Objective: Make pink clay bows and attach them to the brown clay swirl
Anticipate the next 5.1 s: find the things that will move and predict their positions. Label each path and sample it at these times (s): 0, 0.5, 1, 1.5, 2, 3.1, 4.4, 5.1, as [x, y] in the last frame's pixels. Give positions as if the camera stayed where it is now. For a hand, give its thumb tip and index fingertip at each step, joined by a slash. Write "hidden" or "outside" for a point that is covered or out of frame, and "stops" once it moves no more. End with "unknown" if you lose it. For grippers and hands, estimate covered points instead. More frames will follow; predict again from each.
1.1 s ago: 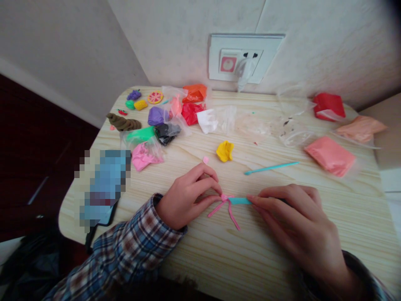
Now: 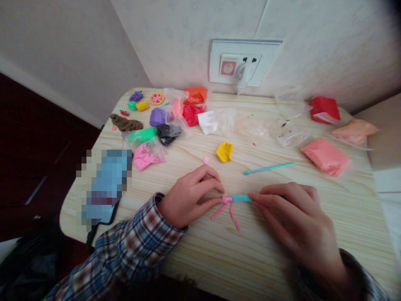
flat blue sculpting tool: [247, 198] [261, 189] [266, 192] [268, 198] stops
small pink clay lump: [206, 160] [205, 160] [214, 173] [229, 192] [229, 198] [202, 174] stops
bag of purple clay: [160, 117] [160, 117] [160, 117] [160, 117] [160, 117] [160, 117] [160, 118] [226, 151]
left hand: [224, 200]/[224, 195] [206, 171]/[207, 167] [213, 173]/[214, 174] [234, 200]/[225, 173] [235, 203]/[226, 175] [194, 162]/[200, 161] [156, 121]/[163, 106] [237, 153]/[245, 135]
right hand: [262, 204]/[252, 201] [262, 192]/[256, 185] [254, 188]/[246, 179] [236, 194]/[227, 191] [232, 196]/[229, 198] [265, 178]/[260, 176] [262, 180]/[256, 179] [261, 158]/[252, 154]

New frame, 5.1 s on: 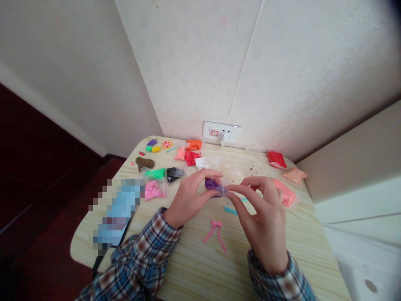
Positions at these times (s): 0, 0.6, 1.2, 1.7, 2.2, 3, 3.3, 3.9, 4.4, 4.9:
bag of purple clay: [214, 186] [214, 190] [216, 196] [218, 197] [178, 162] [175, 164] [206, 186] [217, 199] [214, 201] [214, 204]
left hand: [220, 188]/[223, 178] [219, 191]/[222, 183] [226, 196]/[222, 187] [225, 196]/[221, 188] [175, 163]/[181, 156] [181, 161]/[180, 149] [207, 177]/[213, 172] [223, 196]/[218, 189] [220, 190]/[218, 196] [222, 196]/[217, 199]
right hand: [231, 192]/[226, 189] [231, 193]/[230, 198] [232, 192]/[232, 195] [247, 188]/[244, 194] [234, 195]/[234, 190] [232, 191]/[229, 192] [232, 190]/[223, 188] [229, 191]/[230, 196] [227, 193]/[227, 197] [223, 196]/[225, 200]

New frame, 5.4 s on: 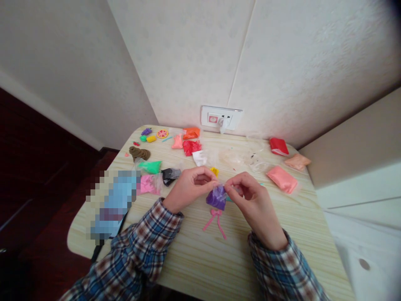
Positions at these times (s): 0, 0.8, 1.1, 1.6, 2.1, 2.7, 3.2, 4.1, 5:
small pink clay lump: [198, 190] [198, 190] [199, 188] [218, 189] [220, 193] [205, 180] [211, 179] [212, 188] hidden
bag of purple clay: [217, 197] [176, 156] [171, 158] stops
left hand: [220, 185]/[216, 184] [190, 167]/[193, 162] [201, 190]/[200, 187] [220, 189]/[216, 191] [224, 194]/[217, 192] [203, 181]/[207, 183] [213, 178]/[218, 175] [213, 191]/[213, 187] [223, 193]/[216, 194]
right hand: [224, 186]/[225, 189] [222, 185]/[225, 182] [220, 188]/[221, 183] [223, 188]/[222, 189] [222, 191]/[222, 194] [242, 175]/[238, 181] [232, 181]/[234, 194] [219, 190]/[215, 190] [221, 189]/[221, 194]

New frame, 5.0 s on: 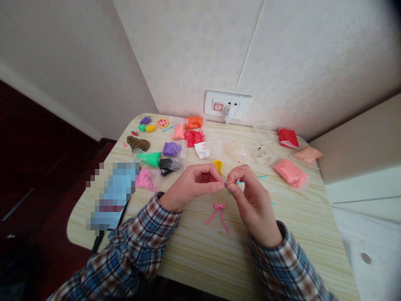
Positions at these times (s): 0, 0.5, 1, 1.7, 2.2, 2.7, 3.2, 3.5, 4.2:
small purple clay piece: [225, 185] [225, 184] [227, 188] [227, 181] [225, 186] [223, 200] [228, 188] [229, 185] [231, 179]
left hand: [229, 188]/[221, 188] [229, 186]/[220, 187] [231, 190]/[222, 191] [230, 186]/[227, 185] [227, 190]/[226, 191] [230, 205]/[219, 203] [228, 194]/[228, 189] [207, 171]/[208, 168] [214, 181]/[217, 184]
right hand: [227, 183]/[227, 188] [226, 182]/[226, 185] [227, 183]/[227, 192] [229, 182]/[230, 185] [225, 188]/[224, 188] [219, 201]/[220, 196] [230, 188]/[233, 194] [228, 182]/[229, 186] [232, 177]/[228, 177]

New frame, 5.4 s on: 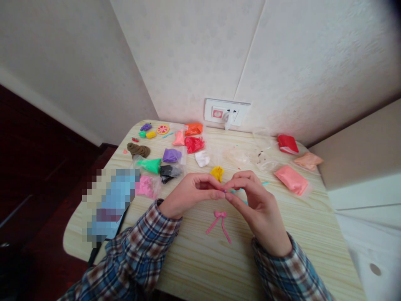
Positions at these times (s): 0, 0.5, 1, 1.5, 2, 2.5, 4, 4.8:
small purple clay piece: [225, 191] [226, 196] [226, 195] [228, 196] [229, 193] [226, 198] [229, 195] [230, 200]
left hand: [226, 197]/[225, 192] [227, 198]/[223, 200] [227, 200]/[226, 199] [230, 198]/[226, 198] [231, 197]/[229, 195] [234, 196]/[224, 200] [233, 194]/[228, 196] [237, 199]/[228, 201]
right hand: [225, 193]/[223, 190] [228, 196]/[226, 196] [229, 194]/[226, 197] [230, 196]/[231, 196] [228, 193]/[231, 192] [228, 200]/[229, 199] [230, 198]/[229, 195] [228, 201]/[240, 194]

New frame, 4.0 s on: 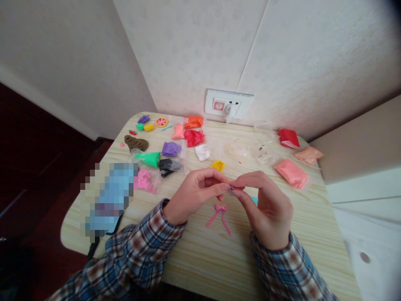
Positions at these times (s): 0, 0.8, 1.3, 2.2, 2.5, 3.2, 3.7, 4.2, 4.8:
small purple clay piece: [231, 189] [232, 193] [241, 183] [229, 183] [232, 183] [229, 183] [244, 182] hidden hidden
left hand: [236, 187]/[230, 190] [240, 192]/[230, 194] [234, 184]/[223, 189] [234, 181]/[233, 186] [237, 186]/[234, 184] [233, 182]/[229, 185] [231, 177]/[224, 180] [228, 176]/[222, 177] [222, 169]/[216, 170]
right hand: [232, 192]/[232, 188] [230, 195]/[243, 187] [241, 179]/[246, 179] [232, 185]/[231, 184] [234, 182]/[234, 185] [231, 187]/[232, 188] [247, 180]/[247, 185] [263, 183]/[258, 188] [240, 187]/[240, 189]

